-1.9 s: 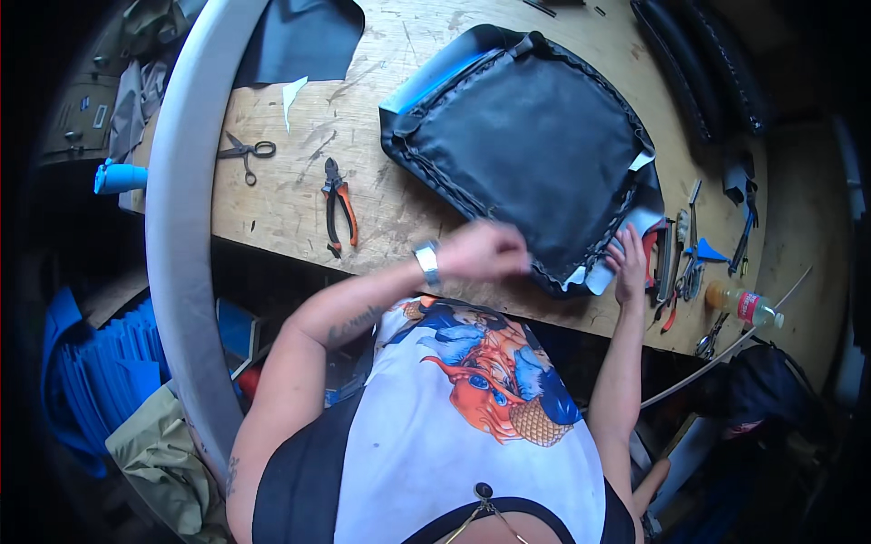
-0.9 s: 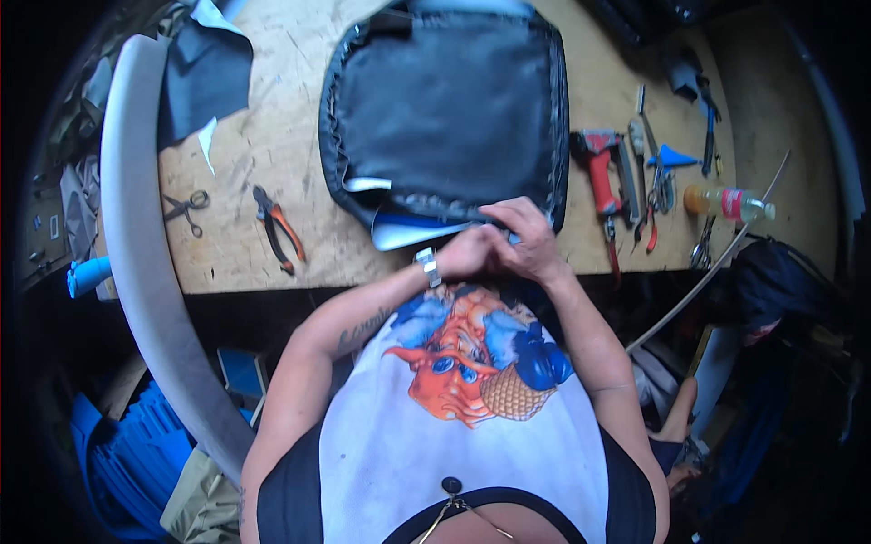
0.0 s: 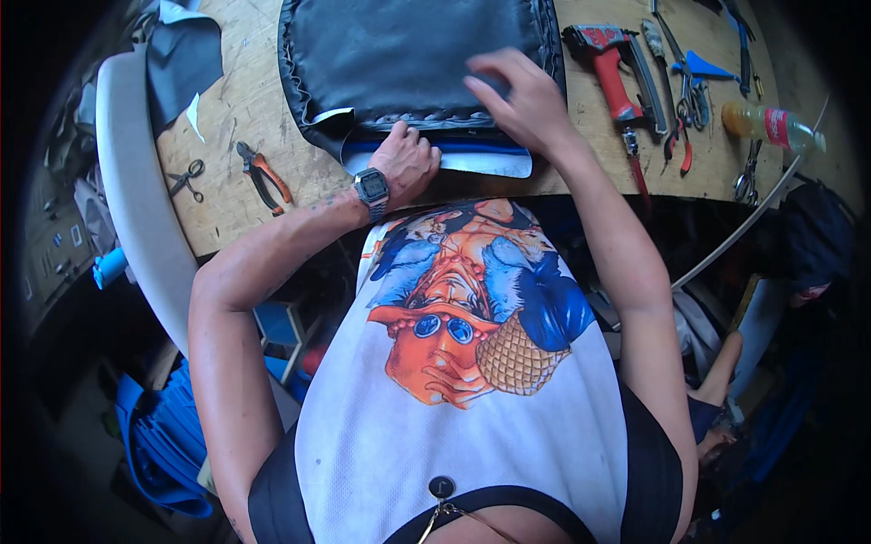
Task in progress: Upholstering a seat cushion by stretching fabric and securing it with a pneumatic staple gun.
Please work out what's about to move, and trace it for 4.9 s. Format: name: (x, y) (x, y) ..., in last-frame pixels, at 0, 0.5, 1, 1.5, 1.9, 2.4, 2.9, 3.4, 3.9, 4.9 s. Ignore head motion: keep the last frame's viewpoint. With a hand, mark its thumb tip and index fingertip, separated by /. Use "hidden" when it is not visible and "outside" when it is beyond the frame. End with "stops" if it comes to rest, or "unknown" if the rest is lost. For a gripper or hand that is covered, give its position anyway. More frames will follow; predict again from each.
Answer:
black vinyl seat cushion: (422, 54) (422, 42) (442, 49) (473, 60) (476, 59) (487, 53) (479, 55) (702, 64) (774, 136) (810, 127)
red pneumatic staple gun: (612, 68) (612, 68) (641, 107) (711, 165) (558, 199) (633, 228) (647, 118) (760, 73) stops
left hand: (423, 164)/(417, 159) (411, 144)/(402, 136) (457, 130)/(434, 126) (527, 133)/(504, 127) (533, 134)/(510, 128) (524, 120)/(509, 116) (550, 168)/(555, 150) (721, 178)/(679, 150) (802, 181)/(816, 158) (800, 205)/(822, 125)
right hand: (472, 83)/(477, 69) (411, 51)/(424, 19) (626, 121)/(656, 95) (678, 188)/(681, 193) (532, 233)/(542, 227) (602, 246)/(602, 237) (627, 140)/(648, 110) (767, 116)/(702, 30) (808, 185)/(743, 82) (839, 224)/(836, 186)

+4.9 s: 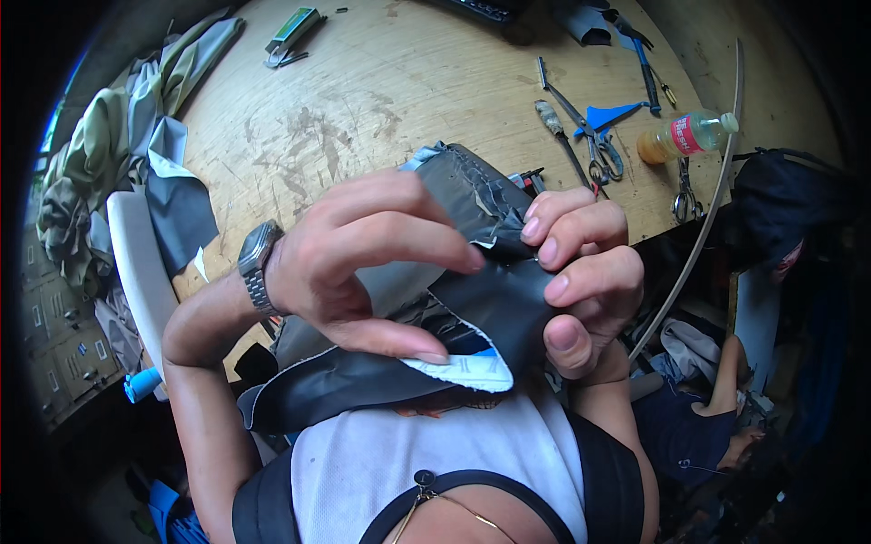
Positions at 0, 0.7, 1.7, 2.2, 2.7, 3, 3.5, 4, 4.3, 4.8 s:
black vinyl seat cushion: (415, 292) (415, 277) (418, 254) (439, 203) (441, 226) (430, 282) (347, 215) (350, 227) stops
red pneumatic staple gun: (528, 182) (528, 182) (528, 182) (528, 182) (528, 182) (528, 182) (528, 182) (510, 237) (498, 261) (499, 259)
left hand: (440, 352)/(467, 257) (484, 155)/(485, 251) (490, 213)/(471, 267) (476, 181)/(433, 220) (511, 181)/(450, 200) (527, 219)/(494, 251) (466, 236)/(456, 238) (471, 233)/(460, 234) stops
right hand: (529, 342)/(550, 289) (480, 308)/(543, 275) (464, 277)/(608, 120) (510, 313)/(636, 144) (545, 356)/(665, 283) (493, 232)/(449, 202) (494, 240)/(463, 232) (538, 264)/(548, 237) (508, 310)/(512, 293) (508, 291)/(513, 285)

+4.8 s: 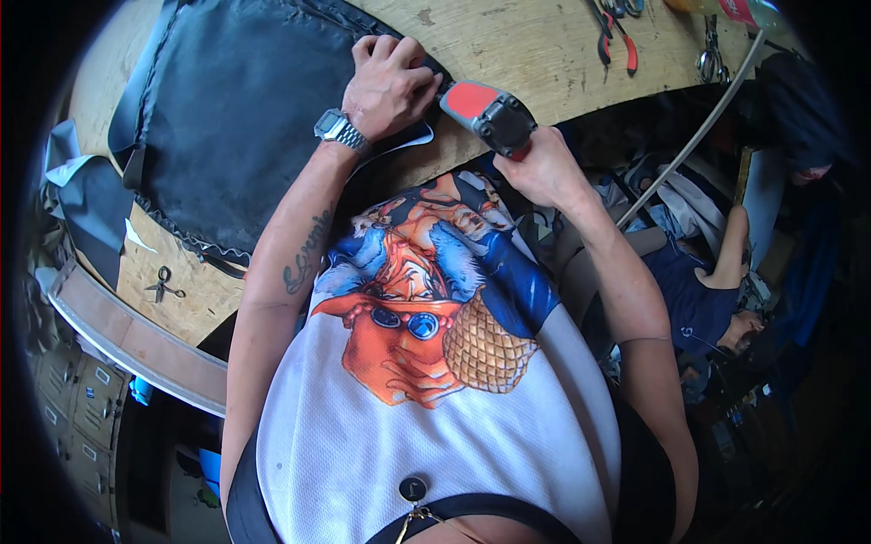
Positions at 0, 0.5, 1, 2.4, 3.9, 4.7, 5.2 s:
black vinyl seat cushion: (265, 120) (272, 128) (250, 129) (252, 118) (257, 118) (252, 116) (251, 129)
red pneumatic staple gun: (490, 120) (520, 23) (482, 23) (472, 144) (519, 126) (497, 115) (499, 99)
left hand: (436, 82)/(422, 83) (409, 163)/(387, 144) (406, 140)/(390, 137) (406, 93)/(383, 101) (429, 81)/(407, 77) (419, 39)/(406, 50) (424, 59)/(423, 56)
right hand: (497, 152)/(502, 141) (513, 53)/(530, 6) (293, 79)/(273, 58) (475, 182)/(474, 158) (515, 159)/(518, 134) (491, 148)/(496, 132) (491, 138)/(503, 122)

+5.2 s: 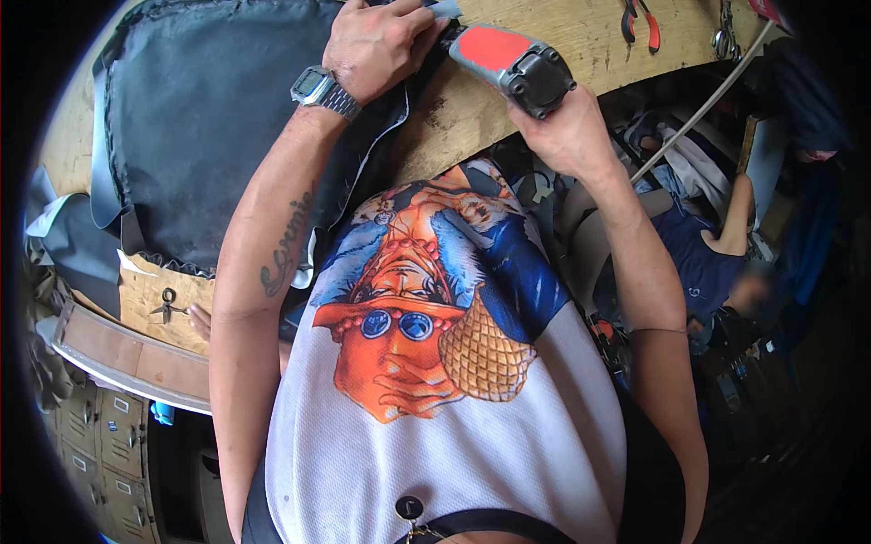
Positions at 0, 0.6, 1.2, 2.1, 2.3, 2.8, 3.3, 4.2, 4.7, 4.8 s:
red pneumatic staple gun: (510, 68) (536, 81) (577, 77) (472, 111) (471, 119) (434, 115) (474, 132) (509, 116) (507, 100) (499, 88)
left hand: (427, 31)/(426, 28) outside/(394, 12) (401, 66)/(369, 72) (383, 78)/(360, 97) (387, 81)/(366, 95) (381, 75)/(361, 84) (360, 91)/(341, 99) (366, 69)/(346, 73) (397, 55)/(376, 58) (397, 52)/(378, 55)
right hand: (506, 107)/(515, 90) (519, 118)/(520, 100) (550, 109)/(551, 103) (476, 153)/(478, 125) (480, 159)/(473, 129) (452, 150)/(457, 129) (471, 169)/(474, 144) (491, 159)/(495, 130) (495, 133)/(498, 122) (492, 125)/(496, 116)

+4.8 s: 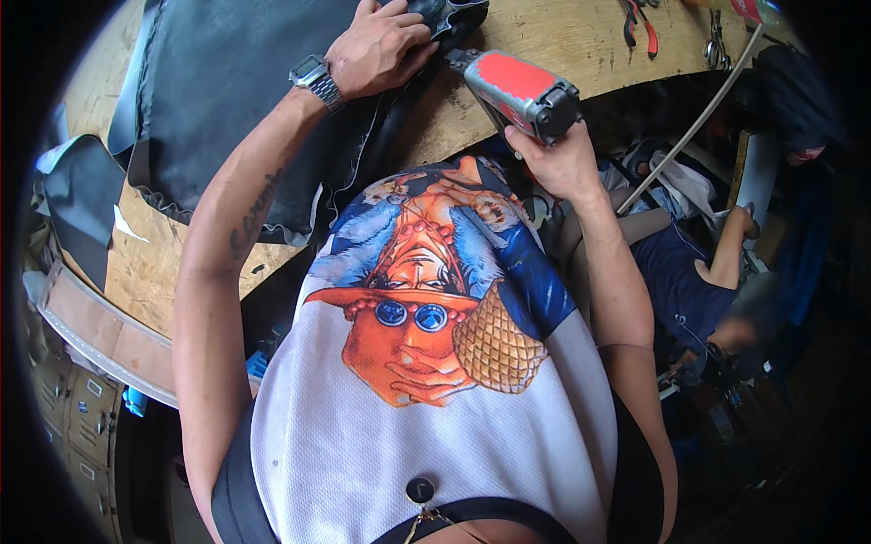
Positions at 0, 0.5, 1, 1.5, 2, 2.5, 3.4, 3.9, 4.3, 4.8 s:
black vinyl seat cushion: (279, 95) (284, 97) (278, 104) (283, 103) (280, 103) (275, 91) (260, 76) (84, 190) (159, 81) (275, 33)
red pneumatic staple gun: (521, 92) (485, 92) (449, 136) (461, 121) (396, 118) outside outside stops
left hand: (426, 51)/(407, 51) outside/(395, 3) (361, 118)/(334, 108) (376, 172)/(350, 175) (373, 167)/(352, 172) (370, 132)/(352, 140) (366, 122)/(341, 151) (125, 205)/(177, 191) (196, 174)/(227, 183) (390, 83)/(360, 104)
right hand: (511, 129)/(515, 121) (492, 128)/(499, 120) (472, 163)/(482, 142) (507, 134)/(511, 121) (479, 125)/(484, 102) (533, 11)/outside (392, 30)/(392, 13) unknown

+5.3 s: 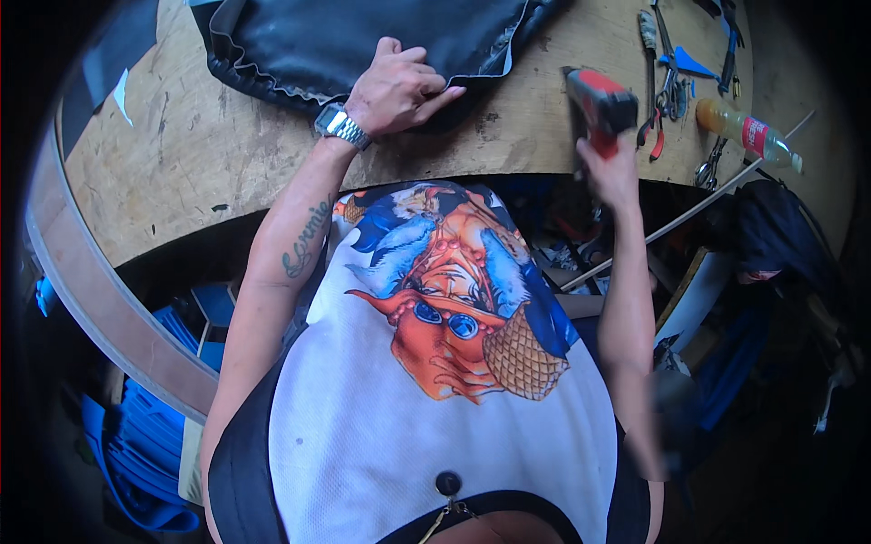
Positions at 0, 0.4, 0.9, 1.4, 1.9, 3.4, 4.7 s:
black vinyl seat cushion: (374, 27) (368, 43) (372, 31) (368, 10) (361, 18) (359, 22) (340, 43)
red pneumatic staple gun: (602, 109) (494, 166) (580, 153) (574, 119) (574, 119) (501, 103) (492, 126)
left hand: (456, 89)/(416, 96) (462, 92)/(422, 100) (444, 96)/(408, 97) (462, 89)/(416, 82) (459, 93)/(414, 97) (452, 72)/(418, 76) (425, 87)/(399, 91)
right hand: (578, 147)/(584, 127) (502, 202)/(498, 163) (556, 179)/(565, 163) (557, 49)/(566, 28) outside (513, 145)/(510, 124) (490, 172)/(494, 139)

